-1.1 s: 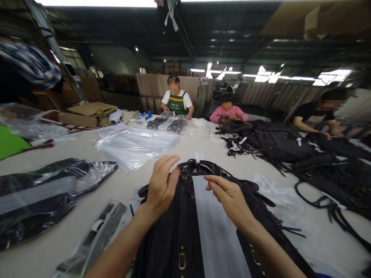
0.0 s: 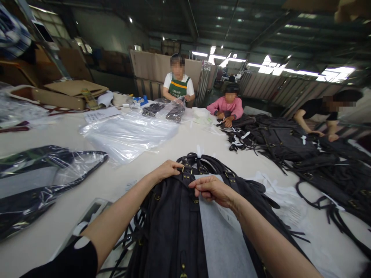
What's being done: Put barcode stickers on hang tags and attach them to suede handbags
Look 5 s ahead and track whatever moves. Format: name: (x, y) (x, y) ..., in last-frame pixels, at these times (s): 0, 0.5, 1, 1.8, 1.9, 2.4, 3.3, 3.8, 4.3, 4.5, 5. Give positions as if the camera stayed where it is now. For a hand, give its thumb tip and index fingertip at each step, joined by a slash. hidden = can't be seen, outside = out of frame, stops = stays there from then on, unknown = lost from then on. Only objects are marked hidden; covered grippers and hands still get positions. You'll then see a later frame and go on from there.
gray hang tag: (224, 217) (212, 223) (198, 202) (194, 191) (195, 191) (185, 195) (187, 195) (186, 195) (186, 198) stops
left hand: (179, 176)/(187, 171) (179, 175)/(181, 178) (176, 175)/(176, 179) (188, 172)/(189, 174) (188, 172)/(188, 175) (189, 177)/(188, 178) (187, 179)/(188, 181) (187, 180)/(187, 182) (187, 182)/(189, 187) (186, 182)/(188, 187) (186, 184)/(188, 189)
right hand: (197, 191)/(190, 190) (192, 182)/(187, 179) (198, 192)/(195, 187) (194, 178)/(194, 177) (194, 177)/(192, 176) (192, 176)/(191, 180) (194, 174)/(195, 177) (193, 175)/(195, 178) (191, 178)/(193, 182) (190, 179)/(193, 183) (189, 180)/(192, 185)

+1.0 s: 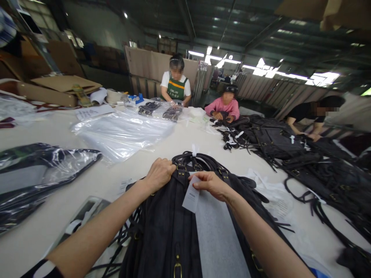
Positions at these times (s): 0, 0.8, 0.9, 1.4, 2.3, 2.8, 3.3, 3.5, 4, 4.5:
gray hang tag: (192, 195) (189, 185) (189, 184) (179, 189) (181, 188) (181, 189) (181, 192) stops
left hand: (172, 170)/(171, 174) (183, 166)/(184, 168) (183, 167)/(183, 170) (183, 171)/(183, 172) (182, 173)/(183, 176) (181, 174)/(182, 177) (182, 177)/(184, 181) stops
right hand: (192, 185)/(189, 181) (189, 172)/(188, 171) (188, 172)/(187, 170) (186, 171)/(186, 174) (188, 168)/(189, 172) (188, 169)/(189, 173) (186, 172)/(188, 176) (185, 173)/(187, 177) (184, 174)/(186, 179) (184, 173)/(185, 178)

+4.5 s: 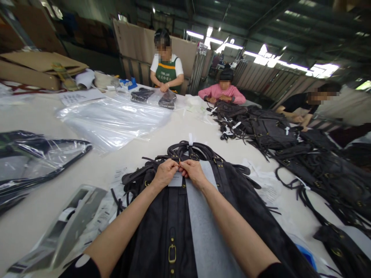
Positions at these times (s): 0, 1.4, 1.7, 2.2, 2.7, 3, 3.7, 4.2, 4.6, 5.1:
white barcode hang tag: hidden (269, 276) (267, 275) outside outside outside outside (220, 248) (204, 230) (192, 207)
right hand: (180, 161)/(181, 166) outside outside/(278, 275) outside outside outside/(296, 266) outside/(232, 246) (225, 258)/(222, 254) (213, 226)/(211, 206) (182, 170)/(183, 174)

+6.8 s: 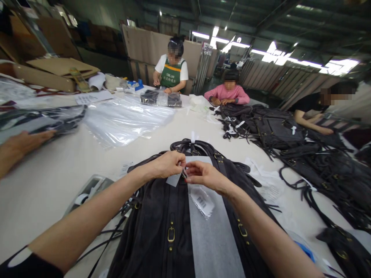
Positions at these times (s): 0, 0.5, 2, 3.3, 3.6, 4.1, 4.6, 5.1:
white barcode hang tag: (202, 200) (201, 188) (197, 173) hidden hidden (190, 166) (190, 166) (189, 163)
left hand: (179, 169)/(183, 170) (173, 155)/(176, 155) (177, 156)/(179, 154) (165, 150)/(167, 151) stops
right hand: (187, 183)/(185, 169) (186, 157)/(187, 163) (180, 152)/(179, 155) (170, 151)/(169, 150) stops

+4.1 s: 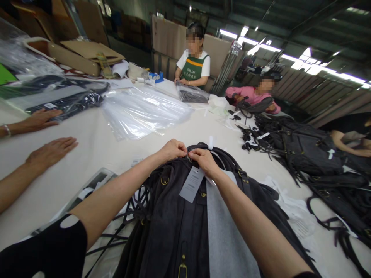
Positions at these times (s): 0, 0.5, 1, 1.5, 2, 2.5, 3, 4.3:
white barcode hang tag: (211, 181) (210, 181) (210, 177) (209, 173) (212, 170) (213, 166) (201, 169) (195, 165)
left hand: (185, 155)/(187, 155) (184, 157)/(186, 157) (184, 155)/(186, 155) (191, 154)/(188, 153) (199, 156)/(198, 155) (202, 163)/(199, 162) (195, 170)/(192, 166) (189, 164)/(194, 168)
right hand: (189, 156)/(188, 157) (191, 156)/(189, 157) (189, 157)/(187, 157) (202, 160)/(199, 157) (211, 167)/(211, 161) (208, 163)/(209, 159) (202, 168)/(204, 164) (195, 171)/(199, 159)

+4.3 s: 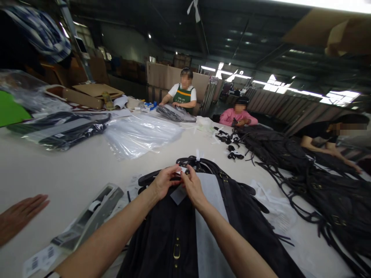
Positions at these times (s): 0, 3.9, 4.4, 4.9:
white barcode hang tag: (183, 170) hidden (41, 157) (41, 157)
dark suede handbag with paper band: (206, 222) hidden (24, 183) (24, 183)
dark suede handbag with paper band: hidden (165, 242) (165, 242) (193, 242)

